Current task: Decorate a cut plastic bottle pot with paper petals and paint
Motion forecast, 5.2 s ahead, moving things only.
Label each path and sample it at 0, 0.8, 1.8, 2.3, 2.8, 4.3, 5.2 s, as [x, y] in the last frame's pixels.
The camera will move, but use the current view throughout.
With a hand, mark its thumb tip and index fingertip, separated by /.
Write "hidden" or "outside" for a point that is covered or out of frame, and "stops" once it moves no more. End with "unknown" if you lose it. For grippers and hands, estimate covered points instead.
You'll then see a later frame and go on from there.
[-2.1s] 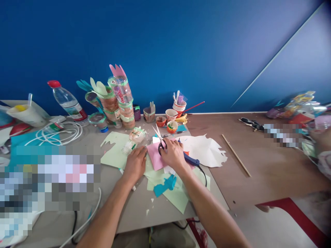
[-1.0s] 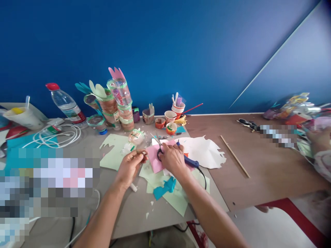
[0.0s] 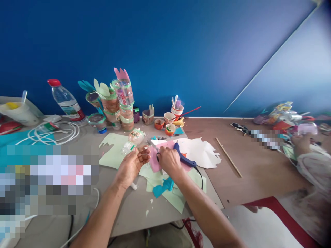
black-handled scissors: [157, 150] [155, 156] stops
small pale green paper piece: hidden hidden hidden hidden hidden [141, 148] [150, 157]
left hand: [138, 147]/[146, 148] [134, 145]/[146, 147] [143, 151]/[151, 150] unknown
right hand: [160, 153]/[161, 153] [158, 157]/[159, 158] [156, 156]/[160, 157] [156, 157]/[160, 166] [158, 151]/[156, 152] [155, 151]/[156, 154] [152, 157]/[153, 161]

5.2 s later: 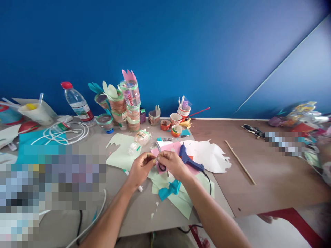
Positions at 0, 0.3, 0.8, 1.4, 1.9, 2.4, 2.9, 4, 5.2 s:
white glue pen with teal band: [134, 183] [134, 183] [134, 183] [134, 183] [134, 183] [134, 183] [134, 183] [143, 170] [133, 150]
small pale green paper piece: [156, 158] [156, 157] [154, 156] [151, 153] [147, 152] [137, 149] [134, 149] hidden hidden
left hand: [156, 160]/[155, 159] [156, 159]/[154, 160] [155, 157]/[152, 159] [152, 156]/[149, 157] [146, 153]/[143, 154] [137, 149]/[135, 149] [133, 149]/[130, 148] [119, 145]/[115, 147] [131, 154]/[131, 154]
right hand: [158, 159]/[159, 163] [158, 156]/[158, 160] [161, 156]/[158, 155] [172, 146]/[169, 144] [171, 149]/[168, 144] [162, 174]/[158, 176] [168, 173]/[165, 177] [152, 182]/[147, 171] [153, 182]/[147, 179]

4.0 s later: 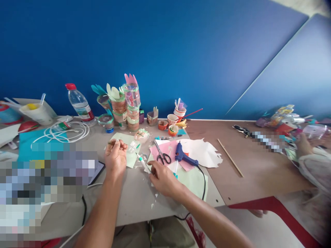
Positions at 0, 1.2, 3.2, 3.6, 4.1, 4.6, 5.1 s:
white glue pen with teal band: [144, 164] [136, 144] [151, 160] [151, 160] [120, 147] [157, 171] [157, 170]
small cut clear plastic bottle pot: [139, 139] [139, 139] hidden hidden [150, 135] stops
light green paper sheet with cut edge: [127, 151] [127, 151] [127, 151] [127, 151] [127, 151] [122, 140] [123, 143]
left hand: [122, 141]/[118, 143] [133, 148]/[133, 149] [145, 172]/[145, 173] [145, 173]/[145, 173] [113, 160]/[115, 162] [146, 185]/[147, 186] [146, 185]/[147, 185]
right hand: [151, 175]/[147, 166] [152, 176]/[146, 174] unknown

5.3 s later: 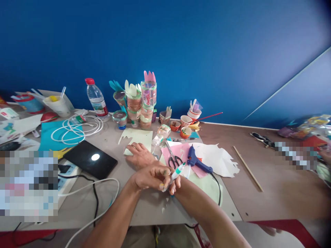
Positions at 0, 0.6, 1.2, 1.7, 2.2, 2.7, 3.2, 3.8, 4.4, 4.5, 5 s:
white glue pen with teal band: [176, 174] [167, 157] [167, 156] [168, 157] [166, 157] [163, 156] [160, 154] [149, 143] [155, 153] stops
left hand: [164, 190]/[163, 190] [161, 168]/[160, 167] [164, 164]/[163, 163] [165, 164]/[164, 162] [164, 163]/[164, 161] [162, 161]/[160, 158] [159, 158]/[157, 157] [151, 148]/[147, 148] [148, 149]/[147, 149] [148, 147]/[147, 146] [152, 146]/[150, 146]
right hand: [132, 160]/[127, 163] [181, 134]/[183, 133] [180, 136]/[181, 139] [181, 136]/[182, 139] [175, 141]/[175, 144] [171, 140]/[171, 144] [166, 140]/[168, 146] [167, 143]/[166, 145] [184, 155]/[182, 157] [195, 147]/[191, 148] [202, 138]/[198, 139]

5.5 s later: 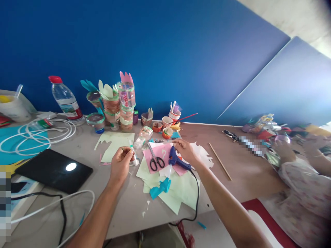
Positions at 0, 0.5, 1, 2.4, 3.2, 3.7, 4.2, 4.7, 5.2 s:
black-handled scissors: [155, 158] [155, 158] [155, 158] [153, 158] [147, 155] [141, 160] [141, 160] [141, 161] [149, 155]
left hand: [133, 150]/[131, 151] [134, 151]/[132, 152] [135, 154]/[132, 154] [134, 151]/[130, 148] [134, 151]/[127, 146] [133, 152]/[126, 146] [134, 153]/[128, 146] [133, 153]/[127, 145] [133, 151]/[130, 151]
right hand: [175, 145]/[171, 144] [173, 163]/[165, 162] [154, 184]/[145, 185] [156, 163]/[157, 161] [143, 161]/[143, 152] [140, 168]/[139, 162] [140, 168]/[138, 162] [142, 168]/[138, 163] [145, 159]/[144, 155]

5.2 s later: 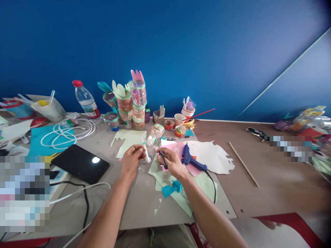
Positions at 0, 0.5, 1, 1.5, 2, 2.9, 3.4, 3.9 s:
black-handled scissors: [161, 153] [151, 158] [150, 157] [151, 158] [151, 158] [159, 154] [159, 166] [161, 165]
small pale green paper piece: [143, 148] [143, 148] [144, 149] [145, 150] [145, 150] [136, 146] hidden hidden
left hand: [145, 148]/[142, 148] [144, 148]/[140, 148] [147, 150]/[143, 151] [148, 152]/[145, 152] [147, 151]/[144, 153] [139, 146]/[134, 146] [138, 146]/[133, 144] [144, 151]/[138, 147]
right hand: [157, 157]/[155, 153] [150, 166]/[148, 160] [153, 166]/[150, 159] [153, 166]/[151, 159] [153, 166]/[150, 160] [161, 162]/[162, 155] [164, 167]/[166, 170] [95, 171]/[86, 167]

